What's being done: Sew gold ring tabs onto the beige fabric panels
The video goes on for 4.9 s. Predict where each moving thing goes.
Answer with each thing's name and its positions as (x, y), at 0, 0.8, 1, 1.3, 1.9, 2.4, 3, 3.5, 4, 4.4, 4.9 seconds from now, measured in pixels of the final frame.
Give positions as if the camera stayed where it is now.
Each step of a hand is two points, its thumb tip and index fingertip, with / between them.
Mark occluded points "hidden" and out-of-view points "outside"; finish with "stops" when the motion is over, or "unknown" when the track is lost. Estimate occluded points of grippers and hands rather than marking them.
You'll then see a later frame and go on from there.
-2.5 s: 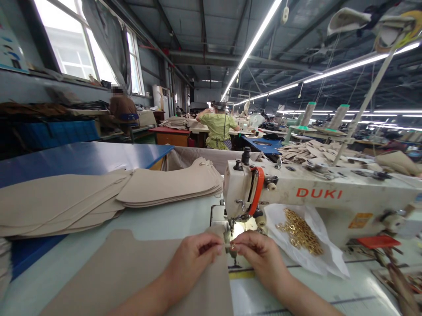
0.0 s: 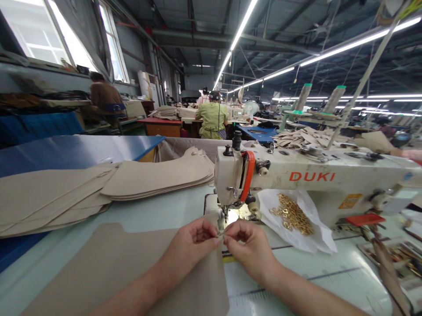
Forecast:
beige fabric panel: (132, 268) (132, 268) (132, 268) (132, 268) (114, 300) (112, 315) outside (124, 301) (127, 291) (133, 283) (136, 283)
left hand: (221, 241)/(214, 239) (218, 240)/(220, 242) (216, 239)/(219, 245) (215, 239)/(219, 243) (206, 251)/(212, 238) (209, 249)/(215, 247) (213, 243)/(217, 252) (213, 243)/(217, 251) (215, 242)/(217, 251) (218, 240)/(219, 249) (218, 239)/(219, 247)
right hand: (225, 240)/(227, 243) (220, 243)/(222, 244) (221, 243)/(220, 243) (223, 240)/(220, 245) (225, 245)/(222, 246) (218, 243)/(219, 247) (218, 242)/(221, 246) (234, 280)/(226, 274) (218, 279)/(219, 281) stops

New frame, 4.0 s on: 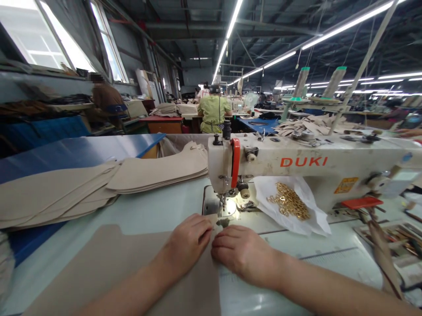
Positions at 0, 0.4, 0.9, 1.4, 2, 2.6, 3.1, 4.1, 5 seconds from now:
beige fabric panel: (129, 269) (134, 262) (137, 262) (137, 263) (126, 271) (147, 249) (161, 232) (158, 234) (156, 235)
beige tab with gold ring: (212, 225) (213, 223) (213, 223) (214, 223) (212, 223) (221, 213) (223, 206) stops
left hand: (211, 228)/(214, 235) (213, 225)/(215, 234) (213, 224)/(215, 232) (215, 225)/(216, 232) (211, 229)/(216, 233) (220, 216)/(225, 218) (221, 207)/(226, 208) (220, 206)/(226, 209) (218, 212)/(225, 209)
right hand: (214, 259)/(215, 261) (215, 259)/(216, 261) (214, 259)/(216, 261) (215, 259)/(217, 261) (214, 248)/(214, 246) (224, 232)/(224, 230) (227, 223)/(224, 220) (226, 226)/(224, 224) (226, 228)/(224, 226)

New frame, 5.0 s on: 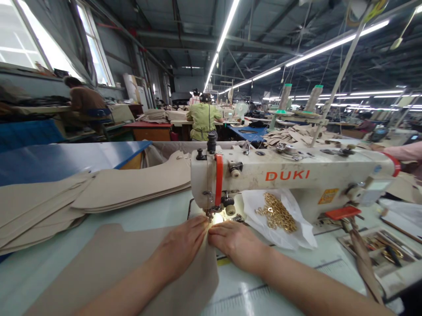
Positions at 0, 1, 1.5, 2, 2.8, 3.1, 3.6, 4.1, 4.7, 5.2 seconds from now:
beige fabric panel: (129, 265) (130, 267) outside outside (134, 185) (125, 192) stops
beige fabric panel: (30, 202) (30, 202) (30, 202) (30, 202) (30, 202) outside outside outside outside outside
left hand: (204, 231)/(212, 227) (205, 229)/(211, 223) (184, 269)/(197, 248) outside (145, 196)/(135, 182) (45, 202)/(23, 199) outside (129, 297)/(138, 301) unknown
right hand: (212, 248)/(210, 246) (211, 245)/(208, 243) (195, 282)/(193, 284) (198, 288)/(187, 279) (202, 271)/(192, 269) (202, 270)/(193, 270) (200, 270)/(193, 272) (200, 289)/(187, 277) (180, 300)/(171, 287) (178, 306)/(169, 289)

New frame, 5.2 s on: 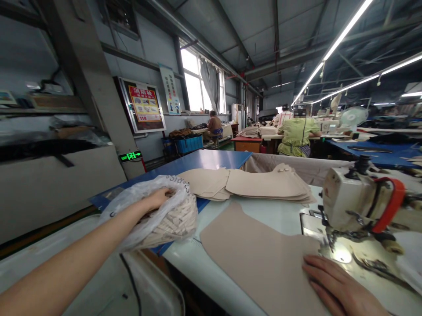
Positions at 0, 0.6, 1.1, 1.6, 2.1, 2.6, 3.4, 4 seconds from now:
beige fabric panel: (260, 259) (260, 259) (257, 254) (264, 243) (276, 254) (283, 256) (274, 247) (275, 245)
small beige fabric strip: hidden (155, 198) (236, 206) (315, 250) (301, 218) hidden hidden hidden
left hand: (174, 196)/(173, 197) (169, 184)/(169, 185) (239, 194)/(238, 188) (313, 241)/(308, 228) (304, 224)/(299, 227) (301, 230)/(298, 234) (306, 233)/(302, 238) (307, 233)/(304, 238)
right hand: (314, 288)/(301, 269) (313, 286)/(300, 269) (321, 279)/(303, 269) (323, 255)/(313, 260) (318, 307)/(310, 263) outside/(334, 304) (406, 258)/(414, 263) outside/(421, 261)

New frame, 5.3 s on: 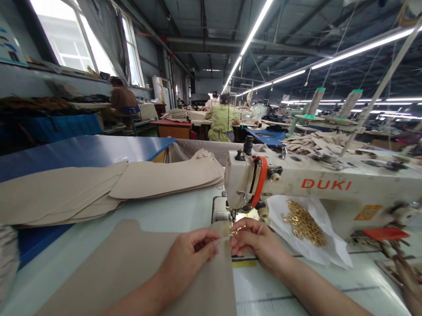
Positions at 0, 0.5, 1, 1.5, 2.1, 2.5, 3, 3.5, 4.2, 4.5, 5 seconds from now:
small beige fabric strip: (223, 239) (220, 236) (218, 235) (217, 238) (218, 237) (214, 240) (210, 238) (214, 237) stops
small gold ring: (235, 233) (240, 233) (231, 229) hidden hidden hidden (213, 235) (218, 238) (223, 234) (221, 238) (218, 237)
left hand: (217, 244)/(222, 245) (214, 240)/(218, 240) (214, 240)/(217, 240) (214, 241)/(217, 240) (215, 240)/(216, 238) (218, 240)/(213, 239) (217, 242)/(209, 237) (216, 235)/(212, 234) (215, 239)/(211, 240) (218, 242)/(213, 246) (217, 240)/(212, 245)
right hand: (233, 237)/(232, 232) (239, 231)/(240, 236) (234, 237)/(231, 234) (241, 242)/(239, 244) (242, 249)/(240, 247) (217, 248)/(220, 253) (219, 240)/(214, 244) (226, 241)/(225, 240) (227, 237)/(230, 235) (229, 241)/(224, 244) (221, 242)/(224, 244)

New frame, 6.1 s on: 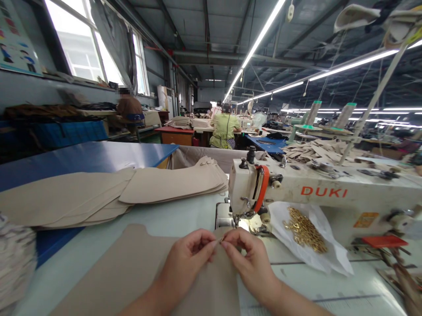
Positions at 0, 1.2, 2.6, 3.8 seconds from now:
small beige fabric strip: (219, 241) (220, 256) (214, 255) (219, 247)
small gold ring: (222, 240) (223, 256) (216, 254) (222, 248)
left hand: (216, 244)/(217, 248) (223, 256)/(219, 258) (213, 255)/(211, 254) (216, 248)/(214, 247)
right hand: (224, 244)/(225, 250) (224, 255)/(225, 252) (216, 265)/(218, 256) (225, 249)/(223, 251)

